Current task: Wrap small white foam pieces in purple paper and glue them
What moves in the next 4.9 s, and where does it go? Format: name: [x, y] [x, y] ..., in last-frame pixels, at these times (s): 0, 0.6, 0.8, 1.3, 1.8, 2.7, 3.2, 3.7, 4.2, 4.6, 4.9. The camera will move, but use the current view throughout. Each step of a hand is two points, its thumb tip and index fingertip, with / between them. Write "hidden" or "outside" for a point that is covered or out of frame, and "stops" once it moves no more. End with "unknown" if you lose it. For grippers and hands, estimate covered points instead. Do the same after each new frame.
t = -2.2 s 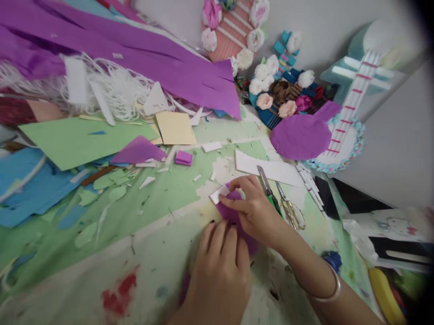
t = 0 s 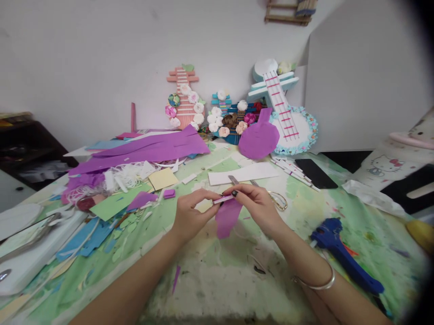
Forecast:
small purple paper sheet: [228, 217] [227, 218] [228, 218] [227, 226] [223, 218] [218, 215] [222, 215] stops
left hand: [218, 202]/[221, 201] [219, 200]/[218, 196] [218, 198]/[217, 195] [218, 200]/[216, 193] [216, 204]/[215, 179] [217, 202]/[217, 200] [218, 202]/[216, 199] [219, 203]/[216, 200] [220, 205]/[217, 200] [219, 202]/[216, 199] [215, 200]/[217, 196]
right hand: [231, 195]/[225, 196] [229, 200]/[228, 196] [229, 199]/[229, 196] [233, 203]/[225, 191] [228, 201]/[225, 193] [227, 201]/[224, 190] [227, 203]/[224, 193] [228, 200]/[227, 192] [228, 200]/[226, 193] [230, 199]/[227, 194] [233, 199]/[226, 197]

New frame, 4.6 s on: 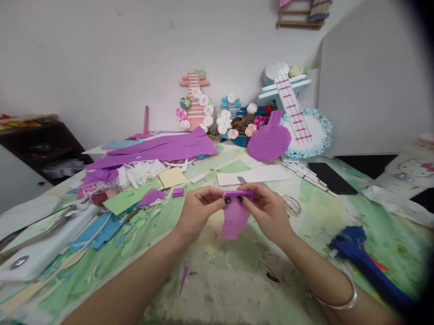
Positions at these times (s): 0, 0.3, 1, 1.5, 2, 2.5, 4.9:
small purple paper sheet: [235, 216] [235, 217] [237, 210] [239, 213] [243, 224] [242, 213] [224, 191]
left hand: [231, 201]/[228, 197] [227, 198]/[229, 194] [231, 201]/[228, 191] [232, 203]/[230, 192] [237, 207]/[236, 203] [235, 202]/[235, 199] [228, 204]/[229, 194]
right hand: [242, 199]/[239, 193] [246, 198]/[239, 195] [246, 206]/[240, 195] [238, 201]/[236, 194] [239, 210]/[235, 194] [236, 204]/[240, 188] unknown

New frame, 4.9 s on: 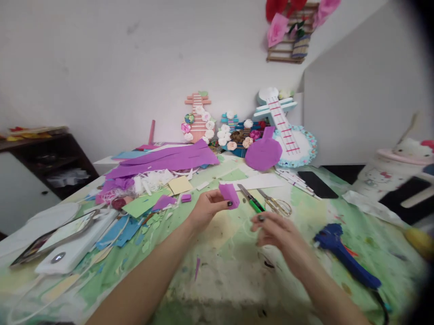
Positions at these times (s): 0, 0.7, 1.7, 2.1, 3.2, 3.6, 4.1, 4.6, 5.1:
small purple paper sheet: [229, 195] [244, 238] [251, 235] [242, 220] [236, 223] stops
blue hot glue gun: [343, 253] [343, 253] [335, 242] [361, 249] [264, 231] [263, 234] [264, 240] [263, 234] [264, 236]
left hand: [233, 205]/[233, 198] [232, 234]/[235, 238] [238, 241]/[244, 237] [236, 228]/[236, 231] [232, 225]/[232, 225] stops

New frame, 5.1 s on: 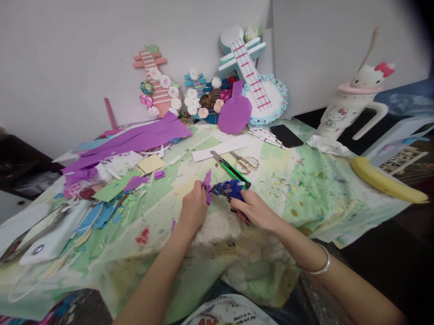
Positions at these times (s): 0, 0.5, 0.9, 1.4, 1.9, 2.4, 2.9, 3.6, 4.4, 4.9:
small purple paper sheet: [207, 186] [209, 187] [213, 187] [214, 193] [215, 189] [215, 194] [214, 192] [206, 176] [202, 178] [202, 176]
blue hot glue gun: [229, 190] [291, 175] [294, 175] [308, 181] stops
left hand: [203, 189]/[205, 190] [204, 189]/[206, 190] [213, 193]/[211, 190] [214, 195]/[207, 180] [204, 190]/[206, 181] [199, 190]/[202, 181] [204, 182]/[206, 184] [200, 167]/[203, 165] [196, 169]/[200, 164] [195, 172]/[201, 162]
right hand: [231, 200]/[240, 210] [290, 189]/[296, 181] [281, 174]/[280, 166] [209, 181]/[212, 181] [207, 182]/[211, 183] [213, 185]/[208, 179] [212, 181]/[207, 174] [205, 165]/[206, 159] [201, 176]/[204, 177] [202, 174]/[206, 174]

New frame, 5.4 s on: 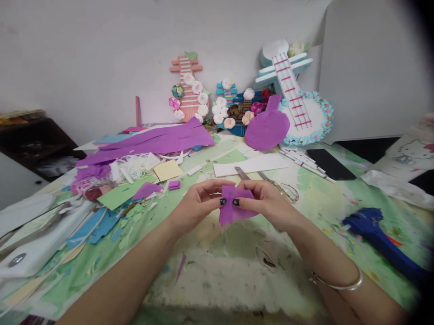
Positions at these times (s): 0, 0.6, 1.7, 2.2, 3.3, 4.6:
small purple paper sheet: [235, 206] [234, 205] [231, 206] [231, 205] [230, 193] [234, 199]
left hand: [229, 200]/[233, 186] [229, 200]/[230, 189] [229, 193]/[231, 192] [227, 193]/[231, 192] [223, 193]/[229, 190] [233, 204]/[230, 202]
right hand: [235, 203]/[239, 203] [231, 196]/[236, 200] [230, 194]/[235, 199] [231, 193]/[236, 199] [232, 193]/[233, 184] [229, 203]/[229, 189]

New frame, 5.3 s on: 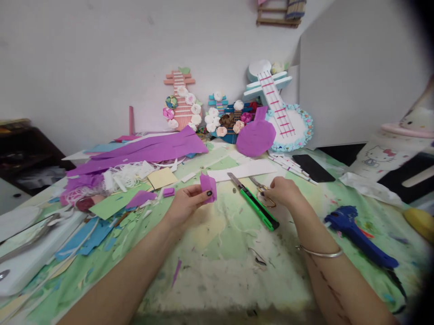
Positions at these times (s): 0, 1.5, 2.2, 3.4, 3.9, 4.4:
small purple paper sheet: [208, 188] [199, 179] [201, 180] [200, 180] [200, 180] [204, 183]
gold-handled scissors: [263, 191] [227, 203] stops
left hand: [213, 192]/[212, 187] [202, 184]/[199, 180] [205, 186]/[202, 181] [204, 187]/[200, 182] [204, 187]/[201, 181] [208, 190]/[206, 184]
right hand: [269, 191]/[271, 188] [218, 207]/[235, 214] [218, 208]/[234, 214] [217, 210]/[233, 215] [217, 211]/[235, 216] [216, 208]/[230, 216]

